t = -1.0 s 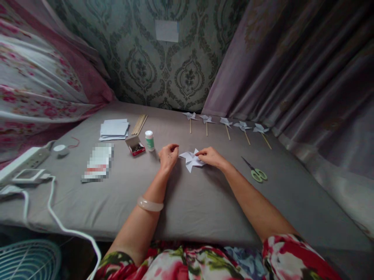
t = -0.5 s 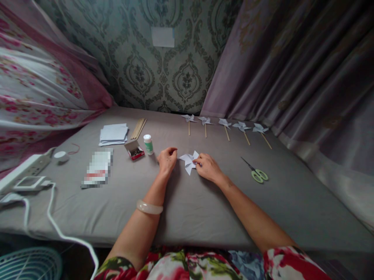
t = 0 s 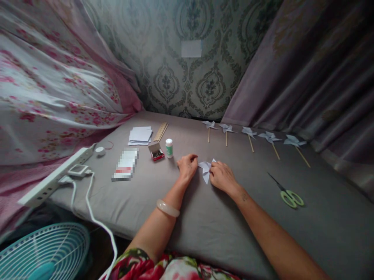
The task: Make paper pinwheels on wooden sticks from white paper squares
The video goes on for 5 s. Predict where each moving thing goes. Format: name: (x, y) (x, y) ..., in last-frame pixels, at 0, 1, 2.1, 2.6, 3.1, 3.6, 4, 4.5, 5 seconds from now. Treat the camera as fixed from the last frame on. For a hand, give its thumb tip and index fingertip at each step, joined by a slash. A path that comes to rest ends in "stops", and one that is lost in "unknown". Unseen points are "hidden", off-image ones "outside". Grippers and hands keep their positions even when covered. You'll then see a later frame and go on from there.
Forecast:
small metal thumbtack: hidden hidden hidden hidden hidden (160, 143) (195, 153) (220, 166) (220, 173)
left hand: (195, 159)/(198, 157) (151, 149)/(153, 146) unknown
right hand: (212, 173)/(210, 176) (228, 172)/(225, 175) (225, 175)/(224, 178) (225, 176)/(224, 178) (225, 175)/(224, 178) (225, 175)/(223, 177) (227, 172)/(224, 175) (227, 172)/(223, 170) (221, 176)/(219, 175)

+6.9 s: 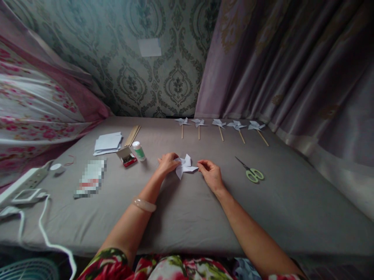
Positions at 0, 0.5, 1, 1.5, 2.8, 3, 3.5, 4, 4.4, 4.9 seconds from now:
white paper pinwheel head: (185, 165) (184, 160) (177, 153) (173, 149) stops
small metal thumbtack: (198, 163) (200, 159) (179, 152) stops
left hand: (181, 163)/(180, 160) (179, 157)/(176, 158) (171, 150)/(170, 151) (168, 149)/(168, 149) (173, 152)/(175, 154) stops
right hand: (198, 164)/(198, 164) (199, 160)/(200, 160) (180, 153)/(181, 154) (176, 155)/(174, 156) (178, 154)/(178, 155) stops

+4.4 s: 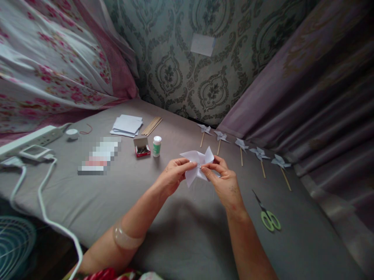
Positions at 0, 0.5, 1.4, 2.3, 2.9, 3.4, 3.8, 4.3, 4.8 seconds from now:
left hand: (199, 164)/(198, 167) (202, 166)/(199, 167) (206, 169)/(205, 163) (205, 168)/(203, 161) (203, 167)/(202, 161) (202, 168)/(200, 164) (200, 173)/(197, 171) stops

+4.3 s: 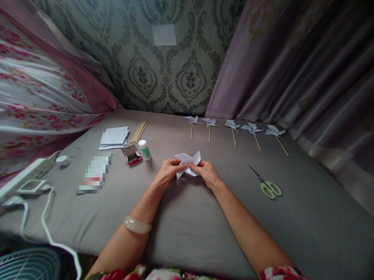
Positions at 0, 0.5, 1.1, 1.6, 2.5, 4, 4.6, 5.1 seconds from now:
white paper pinwheel head: (188, 164) (189, 164) (188, 164) (188, 164) (188, 161) (190, 163) (190, 163) (195, 158)
right hand: (188, 165)/(189, 164) (188, 165)/(189, 164) (188, 165)/(189, 165) (188, 164)/(188, 163) (191, 161)/(189, 157) (190, 164)/(189, 162) (190, 163)/(188, 162) (194, 160)/(194, 158)

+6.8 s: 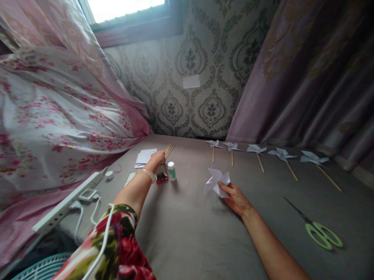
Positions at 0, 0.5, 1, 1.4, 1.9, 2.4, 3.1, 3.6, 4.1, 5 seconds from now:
white paper pinwheel head: (219, 182) (218, 183) (217, 183) (217, 182) (217, 182) (219, 181) (238, 171) (260, 148) (258, 154) (276, 153)
thin wooden stick: hidden hidden hidden hidden (166, 153) (184, 128) (214, 177) (220, 168) (222, 168) (237, 171)
left hand: (164, 166)/(164, 160) (165, 165)/(165, 160) (168, 160)/(166, 157) (171, 156)/(169, 154) (169, 153)/(167, 152) (184, 138)/(182, 138) (220, 174)/(218, 168) (225, 158)/(224, 151) (233, 160)/(234, 154) (249, 166)/(252, 164)
right hand: (219, 184)/(217, 181) (219, 183)/(217, 181) (218, 184)/(216, 182) (218, 184)/(216, 181) (218, 183)/(215, 182) (221, 183)/(219, 181) (239, 174)/(240, 173) (259, 151)/(259, 153) (255, 157)/(252, 159) (275, 155)/(271, 159)

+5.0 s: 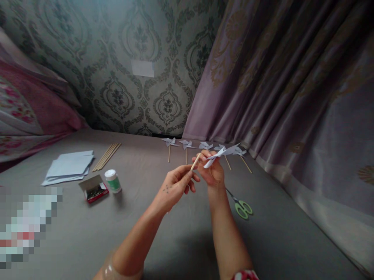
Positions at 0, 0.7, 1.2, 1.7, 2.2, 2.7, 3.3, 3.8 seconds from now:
white paper pinwheel head: (219, 156) (225, 162) (224, 162) (220, 162) (217, 162) (217, 162) (218, 162) (215, 159)
thin wooden stick: (188, 176) (194, 182) (198, 178) stops
left hand: (198, 171)/(200, 167) (201, 174)/(205, 180) (205, 177)/(207, 184) (205, 177)/(203, 189) (205, 176)/(205, 187) (206, 177)/(206, 187) (206, 179)/(209, 186) (203, 176)/(208, 181)

